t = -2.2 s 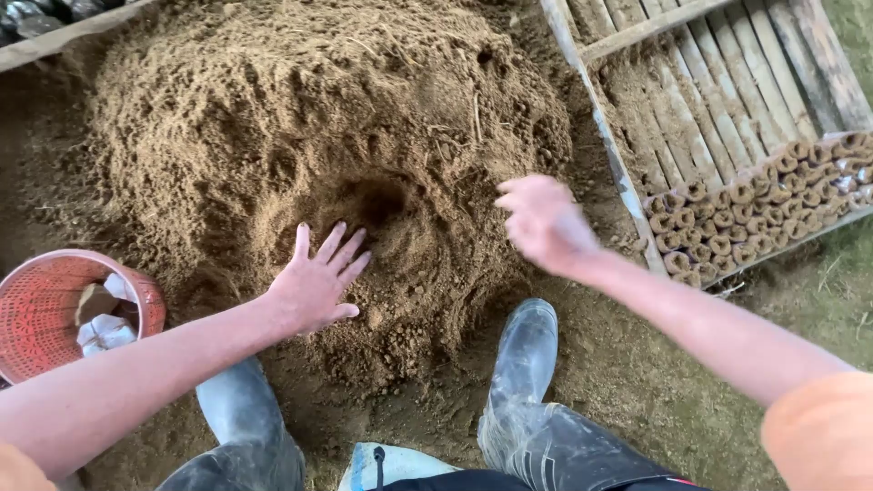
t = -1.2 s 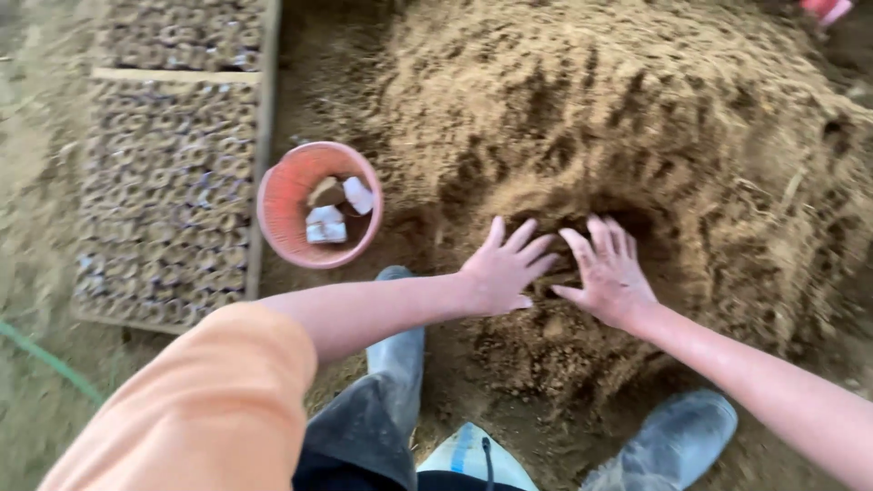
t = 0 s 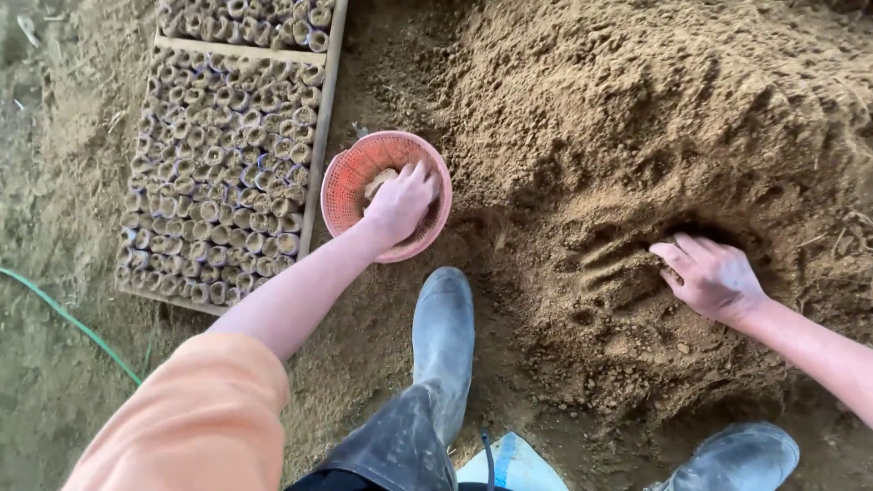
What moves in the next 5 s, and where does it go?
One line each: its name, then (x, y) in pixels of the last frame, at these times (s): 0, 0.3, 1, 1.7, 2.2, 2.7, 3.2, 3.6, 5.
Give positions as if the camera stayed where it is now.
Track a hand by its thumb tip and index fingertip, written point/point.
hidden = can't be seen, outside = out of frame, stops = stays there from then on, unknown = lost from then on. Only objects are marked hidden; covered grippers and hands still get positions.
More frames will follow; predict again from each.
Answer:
left hand: (419, 196)/(432, 178) (425, 191)/(421, 185) (420, 193)/(414, 186) (426, 198)/(417, 177) (415, 189)/(418, 181) (412, 189)/(413, 192) (424, 192)/(412, 180) (421, 181)/(418, 196) (432, 210)/(424, 186)

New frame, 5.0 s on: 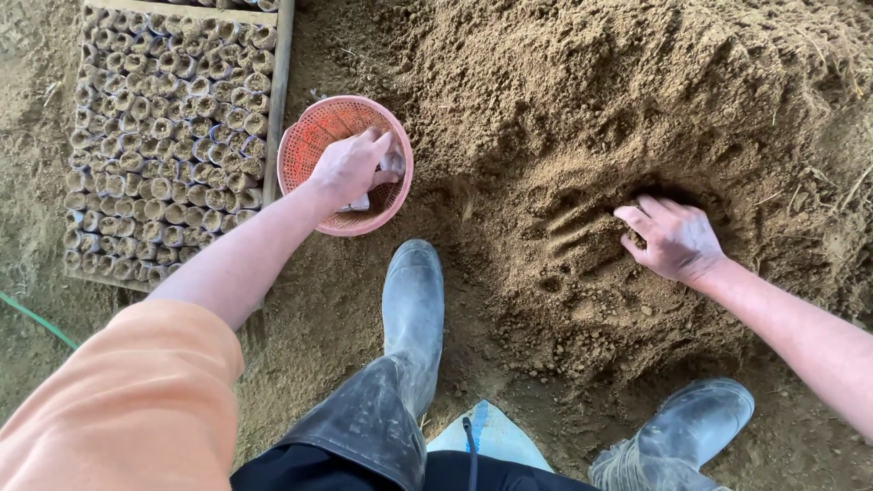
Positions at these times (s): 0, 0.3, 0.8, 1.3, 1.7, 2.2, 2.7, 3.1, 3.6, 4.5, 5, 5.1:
banded bundle of white plastic bags: (390, 161) (389, 165) (379, 153) (405, 149) (542, 190) (563, 185) (557, 192) (565, 206) (570, 212) (557, 209) (558, 217) (557, 217)
left hand: (397, 180)/(387, 155) (396, 176)/(386, 152) (391, 153)/(364, 162) (408, 152)/(390, 155) (547, 193)/(532, 192) (556, 172)/(556, 177) (540, 183)/(551, 172) (541, 185)/(555, 176) (553, 217)/(574, 200) (543, 204)/(543, 204) (542, 225)/(534, 225) (543, 230)/(533, 226)
right hand: (621, 231)/(619, 206) (620, 232)/(619, 208) (620, 231)/(619, 207) (619, 231)/(618, 208) (620, 239)/(616, 211) (598, 225)/(588, 202) (573, 211)/(580, 179) (583, 203)/(572, 193) (589, 208)/(572, 200) (568, 205)/(552, 199) (572, 214)/(558, 214) (573, 212)/(560, 211)

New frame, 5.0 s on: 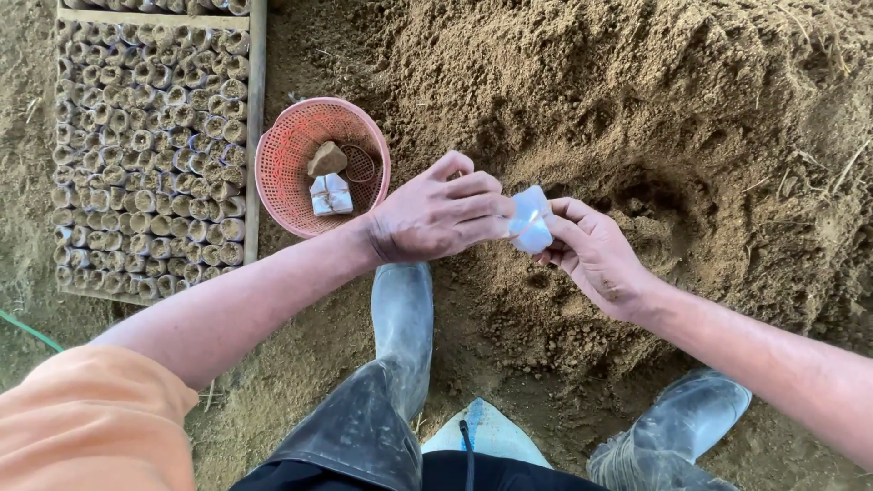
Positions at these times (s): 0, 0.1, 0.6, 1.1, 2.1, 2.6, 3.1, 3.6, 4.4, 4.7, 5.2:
banded bundle of white plastic bags: (531, 220) (530, 220) (524, 234) (523, 238) (527, 232) (527, 238) (531, 226) (529, 234) (524, 251) (521, 258) (536, 235)
left hand: (510, 230)/(503, 230) (512, 235)/(503, 231) (502, 248)/(491, 236) (493, 245)/(484, 229) (489, 239)/(491, 241) (486, 229)/(497, 246) (511, 236)/(523, 201) (511, 251)/(505, 241) (493, 252)/(504, 277) (503, 266)/(503, 274) (506, 232)/(513, 246)
right hand: (547, 215)/(534, 214) (548, 212)/(537, 211) (543, 234)/(531, 225) (539, 238)/(526, 228) (543, 228)/(527, 227) (528, 245)/(522, 229) (539, 232)/(538, 213) (534, 238)/(534, 220) (533, 258)/(525, 242) (519, 269)/(502, 259) (536, 243)/(518, 244)

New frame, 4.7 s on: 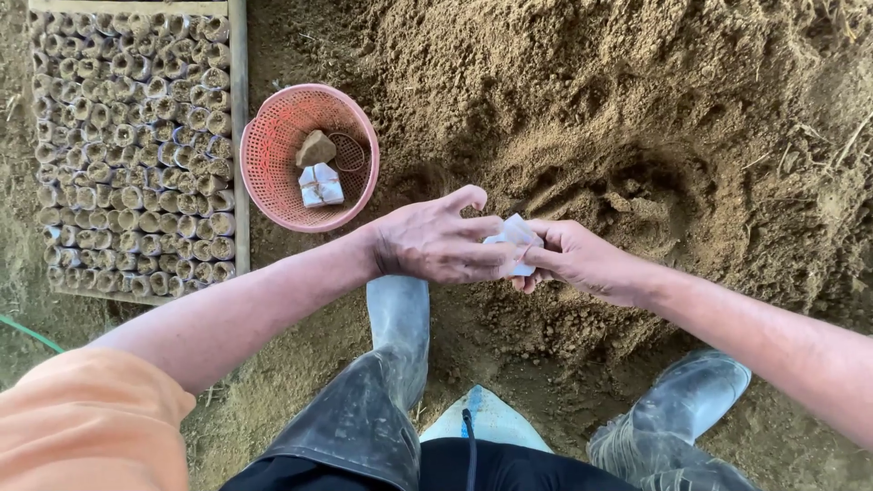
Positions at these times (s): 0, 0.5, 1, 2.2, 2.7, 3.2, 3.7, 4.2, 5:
banded bundle of white plastic bags: (514, 245) (529, 222) (532, 212) (543, 207) (537, 208) (528, 205) (535, 196) (527, 196) (512, 216)
left hand: (495, 255)/(495, 263) (497, 220)/(505, 234) (510, 210)/(504, 210) (518, 218)/(509, 236) (527, 215)/(534, 191) (519, 207)/(524, 191) (510, 177)/(523, 194) (515, 195)/(514, 192) (521, 244)/(532, 225)
right hand: (513, 257)/(496, 248) (530, 230)/(511, 232) (532, 219)/(517, 214) (540, 218)/(526, 216) (551, 218)/(542, 179) (536, 226)/(534, 183) (561, 197)/(530, 195) (548, 195)/(549, 164) (530, 207)/(525, 201)

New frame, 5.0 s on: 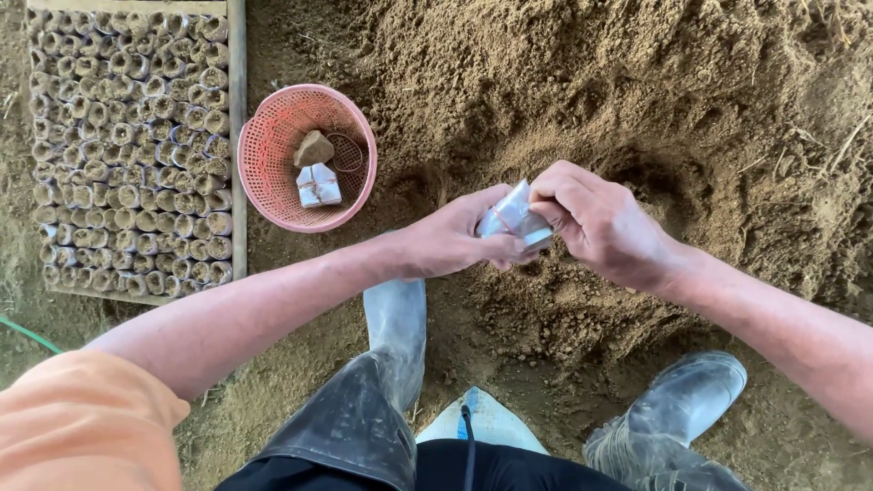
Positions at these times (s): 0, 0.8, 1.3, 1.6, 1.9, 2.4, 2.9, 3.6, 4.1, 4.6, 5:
banded bundle of white plastic bags: (516, 220) (506, 207) (434, 199) (361, 192) (312, 166) (319, 194) (319, 194) (319, 194) hidden hidden hidden
small loose stack of bluish-white plastic bags: hidden hidden (440, 168) (369, 138) (316, 139) (305, 167) (312, 169) (343, 180) (353, 170) stops
left hand: (524, 247)/(535, 229) (502, 226)/(516, 216) (435, 220)/(455, 206) (368, 210)/(384, 192) (318, 179)/(323, 179) (306, 147)/(316, 129) (331, 168)/(336, 156) (349, 173)/(339, 176) (349, 163)/(341, 142) (344, 151)/(332, 153) (338, 171)/(332, 153)
right hand: (534, 211)/(528, 204) (528, 183)/(515, 186) (467, 150)/(458, 157) (415, 115)/(414, 127) (366, 128)/(363, 133) (346, 156)/(330, 147) (352, 166)/(345, 153) (473, 154)/(466, 146) (593, 254)/(596, 213) (599, 231)/(594, 206) (604, 223)/(598, 205)

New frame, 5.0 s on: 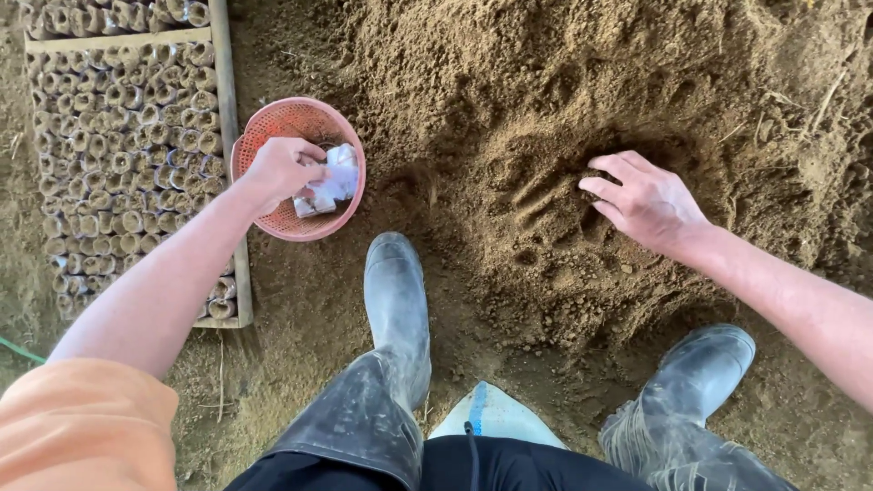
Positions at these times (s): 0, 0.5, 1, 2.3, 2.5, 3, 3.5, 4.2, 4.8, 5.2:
single clear purplish plastic bag: hidden hidden hidden hidden hidden hidden (522, 167) (678, 129) (701, 130) (653, 149)
left hand: (327, 176)/(321, 159) (329, 185)/(324, 155) (326, 161)/(322, 175) (327, 165)/(322, 208) (342, 198)/(312, 216) (333, 201)/(303, 189) (516, 163)/(519, 119) (682, 110)/(668, 78) (670, 108)/(671, 93) (656, 147)/(651, 119)
right hand: (593, 203)/(584, 186) (594, 205)/(586, 188) (593, 206)/(588, 189) (590, 200)/(581, 180) (591, 200)/(583, 180) (591, 201)/(584, 179) (583, 188)/(584, 168) (703, 143)/(702, 142) (728, 145)/(724, 148) (684, 157)/(680, 162)

